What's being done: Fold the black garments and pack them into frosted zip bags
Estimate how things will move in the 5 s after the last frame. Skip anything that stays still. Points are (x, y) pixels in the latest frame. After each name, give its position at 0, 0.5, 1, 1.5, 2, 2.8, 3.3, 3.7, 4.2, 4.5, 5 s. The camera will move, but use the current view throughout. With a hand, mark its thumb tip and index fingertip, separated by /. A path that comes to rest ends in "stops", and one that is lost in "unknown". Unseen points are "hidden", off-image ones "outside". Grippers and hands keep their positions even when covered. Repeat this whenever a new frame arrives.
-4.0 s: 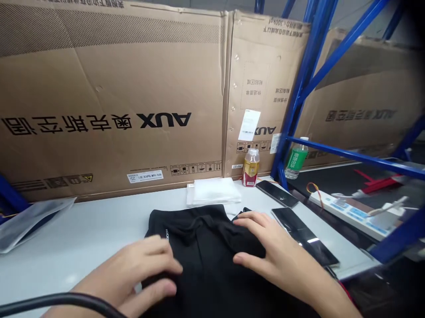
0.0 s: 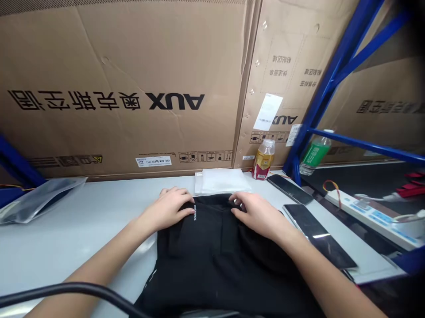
small black garment: (216, 234) (216, 255) (223, 252) (226, 251) (253, 255) (219, 250) (223, 246) (210, 236) (222, 242) (224, 241) (224, 245)
frosted zip bag: (223, 180) (223, 180) (223, 180) (223, 180) (223, 180) (223, 180) (223, 180) (223, 180) (223, 180) (221, 182) (200, 212)
left hand: (193, 209)/(193, 205) (168, 250)/(178, 258) unknown
right hand: (237, 210)/(230, 205) (266, 290)/(247, 262) (276, 247)/(276, 256) (241, 241)/(232, 231) (278, 260)/(288, 255) (229, 261)/(225, 221) (248, 233)/(259, 240) (216, 245)/(220, 234) (224, 250)/(216, 222) (233, 189)/(231, 181) (224, 203)/(216, 205)

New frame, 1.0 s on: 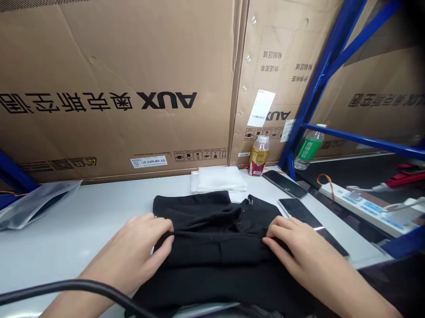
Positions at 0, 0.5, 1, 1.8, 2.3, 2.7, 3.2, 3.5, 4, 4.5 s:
small black garment: (218, 247) (220, 247) (246, 249) (212, 246) (218, 242) (203, 233) (216, 238) (218, 237) (217, 241) (215, 246)
frosted zip bag: (220, 178) (220, 178) (220, 178) (220, 178) (220, 178) (220, 178) (220, 178) (216, 180) (192, 210) (180, 259)
right hand: (268, 241)/(269, 249) (234, 237)/(225, 227) (270, 253)/(281, 248) (223, 256)/(218, 218) (241, 228)/(253, 235) (209, 241)/(213, 230) (218, 245)/(210, 218) (227, 186)/(226, 178) (217, 199)/(209, 202) (213, 212)/(209, 214)

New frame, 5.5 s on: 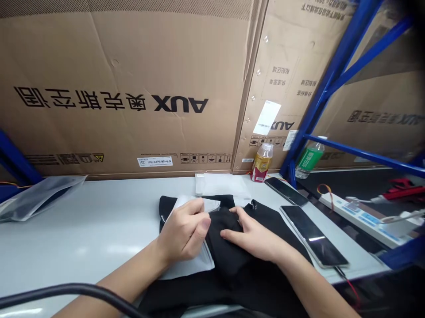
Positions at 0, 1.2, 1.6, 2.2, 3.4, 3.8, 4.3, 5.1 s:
small black garment: hidden (199, 246) (193, 235) (222, 226) (229, 224) (235, 231) (231, 227) (237, 215)
frosted zip bag: (189, 243) (174, 247) (179, 234) (221, 222) (230, 220) (238, 230) (232, 224) (249, 209)
left hand: (206, 218)/(196, 237) (200, 201)/(190, 219) (200, 217)/(193, 223) (214, 232)/(225, 231) (215, 236)/(233, 228) (231, 224)/(236, 215) (237, 233)/(241, 209) (229, 217)/(248, 202)

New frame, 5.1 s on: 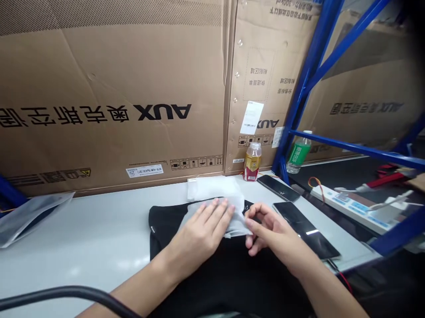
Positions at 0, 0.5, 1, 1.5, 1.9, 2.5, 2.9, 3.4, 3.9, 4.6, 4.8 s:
small black garment: (219, 223) hidden hidden hidden hidden hidden hidden (144, 207) stops
black shorts: (229, 269) (224, 258) (213, 262) (209, 257) (208, 258) (210, 259) (209, 261) (211, 267) (217, 260) (232, 249) (220, 248)
frosted zip bag: (218, 219) (150, 196) (137, 202) stops
left hand: (215, 224)/(233, 206) (158, 204)/(167, 192) (185, 212)/(184, 211) (163, 212)/(161, 217) (170, 223)/(182, 200) (171, 228)/(179, 224) (164, 225)/(174, 223) unknown
right hand: (247, 216)/(252, 217) (261, 212)/(262, 210) (254, 243)/(252, 249) (232, 205)/(225, 206) (240, 221)/(231, 229) (239, 218)/(231, 224) (240, 219)/(232, 225) (290, 313)/(265, 277) (280, 253)/(271, 239) (276, 229)/(290, 229) (228, 236)/(233, 218)

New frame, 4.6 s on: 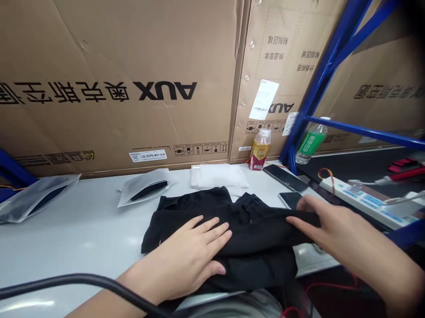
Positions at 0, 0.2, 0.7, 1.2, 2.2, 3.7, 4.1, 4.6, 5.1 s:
black shorts: (236, 234) (224, 233) (222, 232) (226, 225) (210, 237) (215, 234) (216, 238) (224, 235) (213, 241)
frosted zip bag: (218, 176) (218, 176) (218, 176) (218, 176) (218, 176) (167, 251) (159, 253) (174, 268) (168, 272)
left hand: (228, 267)/(234, 236) (236, 258)/(243, 235) (201, 237)/(211, 231) (205, 232)/(218, 230) (206, 218)/(218, 201) (180, 217)/(163, 231) (160, 214)/(152, 231) (191, 219)/(184, 236) (198, 226)/(193, 238)
right hand: (284, 217)/(298, 218) (235, 222)/(240, 204) (242, 229)/(246, 221) (248, 205)/(244, 202) (213, 229)/(199, 214) (211, 210)/(234, 224) (209, 219)/(217, 210) (226, 215)/(224, 204) (207, 211)/(210, 190)

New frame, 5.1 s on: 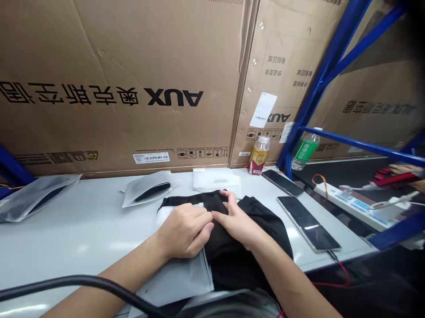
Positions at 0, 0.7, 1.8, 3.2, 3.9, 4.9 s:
black shorts: (219, 238) (203, 246) (197, 245) (208, 234) (216, 235) (209, 234)
frosted zip bag: (178, 267) (173, 261) (190, 231) (204, 225) (209, 222) (209, 227)
left hand: (208, 223)/(202, 234) (206, 222)/(198, 231) (172, 260)/(193, 228) (159, 241)/(173, 238) (203, 238)/(214, 233) (184, 254)/(203, 245)
right hand: (213, 211)/(216, 191) (229, 264)/(199, 236) (209, 219)/(207, 231) (248, 231)/(235, 223) (242, 235)/(229, 229) (212, 258)/(211, 253)

